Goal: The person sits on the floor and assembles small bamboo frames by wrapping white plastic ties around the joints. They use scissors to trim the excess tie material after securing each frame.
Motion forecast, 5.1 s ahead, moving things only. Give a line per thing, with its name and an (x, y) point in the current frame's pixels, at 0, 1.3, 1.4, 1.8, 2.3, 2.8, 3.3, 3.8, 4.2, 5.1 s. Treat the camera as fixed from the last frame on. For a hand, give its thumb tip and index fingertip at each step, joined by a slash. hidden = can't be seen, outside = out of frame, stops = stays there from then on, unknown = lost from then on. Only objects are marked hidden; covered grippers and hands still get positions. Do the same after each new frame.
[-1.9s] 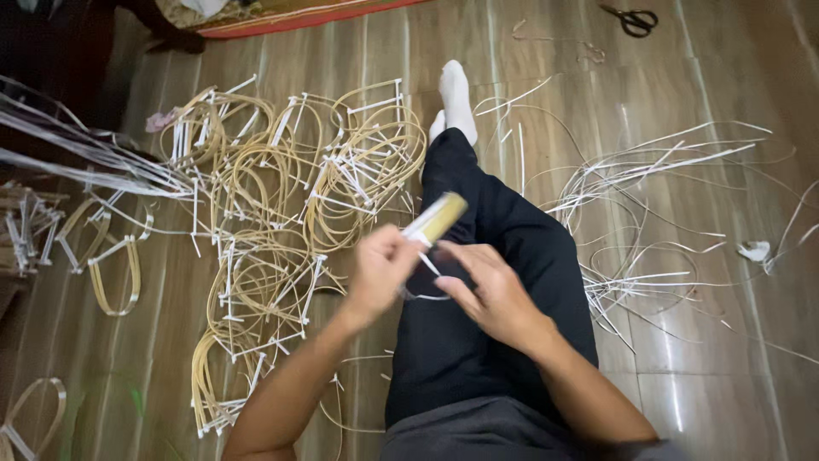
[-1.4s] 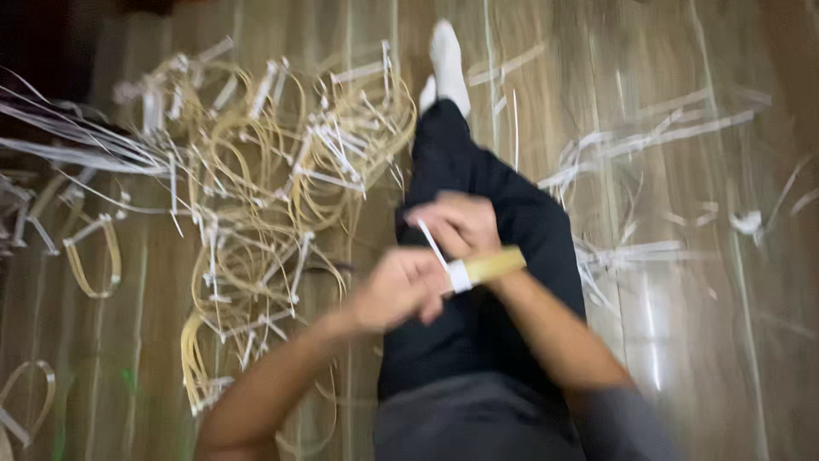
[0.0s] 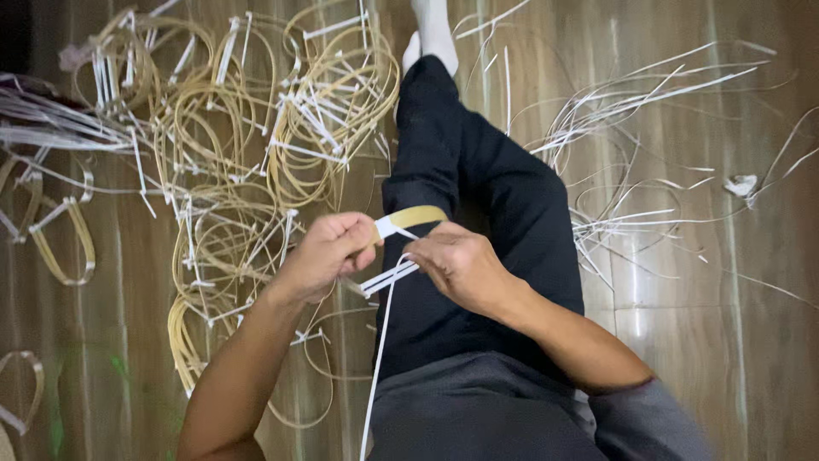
bamboo loop frame: (407, 219) (419, 218) (421, 219) (417, 227) (390, 242) (420, 225) (433, 235) (429, 228) (427, 230) (441, 259)
white plastic tie strip: (388, 307) (402, 224) (403, 225) (406, 194) (400, 298) (435, 310) (447, 338) (428, 336) (393, 328) (395, 216)
left hand: (372, 228)/(379, 245) (411, 230)/(404, 212) (413, 229)/(403, 209) (409, 238)/(388, 205) (405, 243)/(395, 228) (402, 244)/(394, 220) (395, 249)/(396, 267) (390, 242)/(398, 245) (404, 256)/(397, 234) (417, 271)/(410, 252)
right hand: (416, 264)/(412, 255) (433, 202)/(425, 177) (411, 194)/(404, 179) (404, 200)/(401, 172) (394, 233)/(381, 212) (412, 257)/(408, 255) (405, 291)/(393, 287) (402, 270)/(391, 268) (406, 274)/(400, 272) (395, 224)/(379, 186)

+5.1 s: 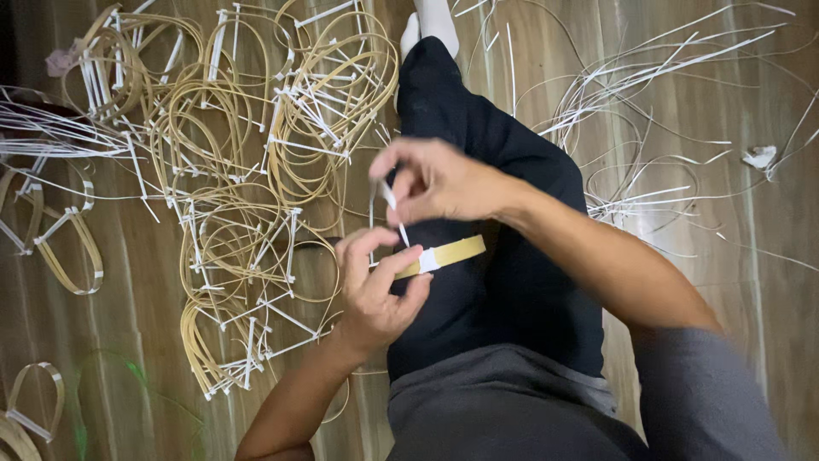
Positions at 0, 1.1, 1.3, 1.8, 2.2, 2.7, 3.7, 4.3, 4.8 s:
bamboo loop frame: (445, 255) (433, 229) (432, 228) (400, 251) (400, 251) (400, 247) (414, 206) (407, 202) (395, 239)
white plastic tie strip: (394, 211) (458, 192) (417, 236) (457, 279) (446, 275) (493, 300) (455, 245) (444, 149) (481, 206)
left hand: (420, 268)/(412, 250) (408, 244)/(396, 230) (414, 246)/(400, 229) (419, 251)/(410, 239) (415, 252)/(407, 239) (413, 256)/(409, 244) (395, 226)/(382, 213) (380, 228)/(364, 213) (408, 243)/(391, 228)
right hand: (395, 220)/(375, 179) (474, 216)/(480, 129) (447, 301)/(429, 228) (420, 251)/(426, 217) (435, 272)/(433, 236) (443, 274)/(436, 237) (497, 277)/(496, 264) (447, 250)/(445, 235) (435, 239)/(434, 230)

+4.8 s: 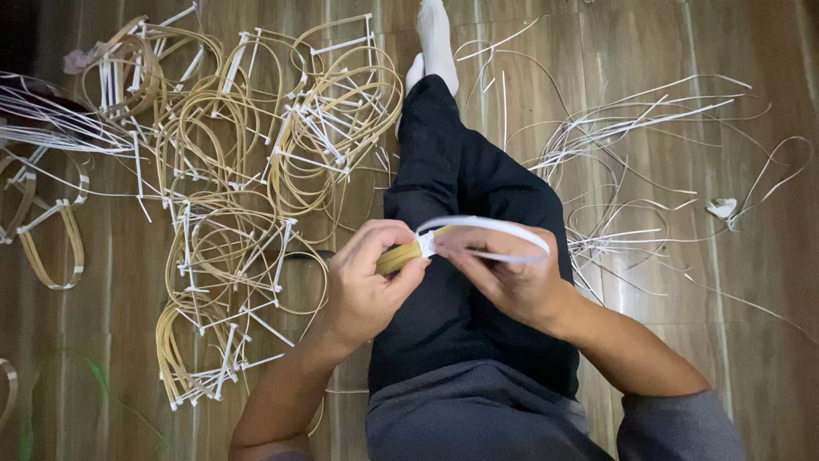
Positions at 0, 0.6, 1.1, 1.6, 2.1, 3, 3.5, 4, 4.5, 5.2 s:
bamboo loop frame: (409, 251) (438, 238) (441, 237) (439, 237) (441, 238) (437, 245) (443, 245) (443, 251) (427, 263) (419, 285)
white plastic tie strip: (493, 225) (487, 221) (483, 200) (489, 188) (477, 205) (484, 200) (473, 221) (489, 226) (493, 249) (470, 342)
left hand: (421, 256)/(408, 240) (424, 260)/(412, 240) (425, 258)/(413, 238) (426, 258)/(415, 241) (429, 261)/(416, 242) (434, 263)/(424, 246) (430, 263)/(419, 246) (431, 266)/(422, 249) (436, 272)/(427, 253) (438, 290)/(429, 272)
right hand: (447, 253)/(449, 243) (452, 264)/(460, 251) (444, 261)/(465, 246) (448, 261)/(469, 242) (445, 265)/(461, 247) (452, 257)/(470, 239) (452, 272)/(465, 255) (449, 276)/(464, 257) (454, 279)/(458, 271) (452, 276)/(451, 258)

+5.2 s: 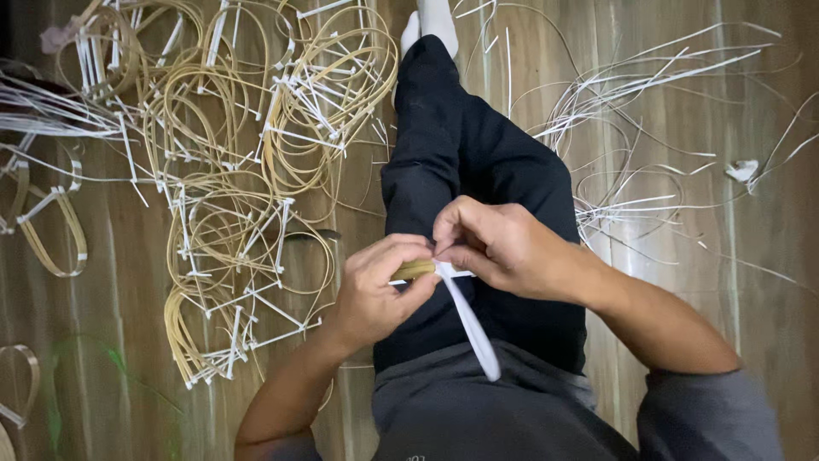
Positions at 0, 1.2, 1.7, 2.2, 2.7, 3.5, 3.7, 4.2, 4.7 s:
bamboo loop frame: (417, 269) (441, 254) (446, 257) (454, 249) (459, 252) (466, 264) (465, 267) (446, 276) (448, 264)
white plastic tie strip: (471, 327) (489, 181) (402, 230) (413, 252) (430, 323) (445, 326) (437, 287) (449, 174) (406, 211)
left hand: (437, 273)/(427, 255) (421, 266)/(421, 243) (416, 263)/(429, 250) (414, 260)/(426, 243) (420, 261)/(433, 246) (458, 280)/(443, 252) (457, 284)/(443, 253) (453, 282)/(440, 258) (439, 279)/(435, 273)
right hand: (451, 257)/(450, 240) (481, 245)/(498, 201) (483, 297)/(481, 271) (455, 297)/(459, 288) (458, 309)/(459, 305) (466, 341)/(455, 323) (483, 238)/(487, 211) (452, 256)/(464, 222) (443, 302)/(473, 255)

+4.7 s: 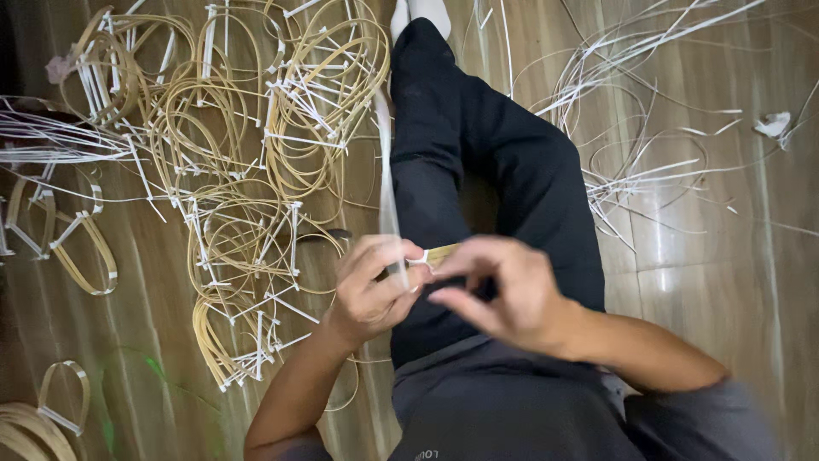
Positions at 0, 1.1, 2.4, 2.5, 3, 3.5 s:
bamboo loop frame: (436, 255) (411, 250) (392, 259) (391, 261) (373, 256) (368, 254)
white plastic tie strip: (388, 205) (377, 227) (357, 288) (360, 291) (356, 302) (362, 308)
left hand: (429, 271)/(422, 267) (385, 294)/(374, 286) (382, 273)/(378, 274) (379, 280)/(376, 273) (366, 301)/(365, 289) (371, 301)/(365, 292)
right hand: (433, 295)/(456, 247) (420, 261)/(423, 237) (402, 265)/(402, 260) (402, 270)/(401, 263) (393, 283)/(390, 276) (391, 287)/(388, 282)

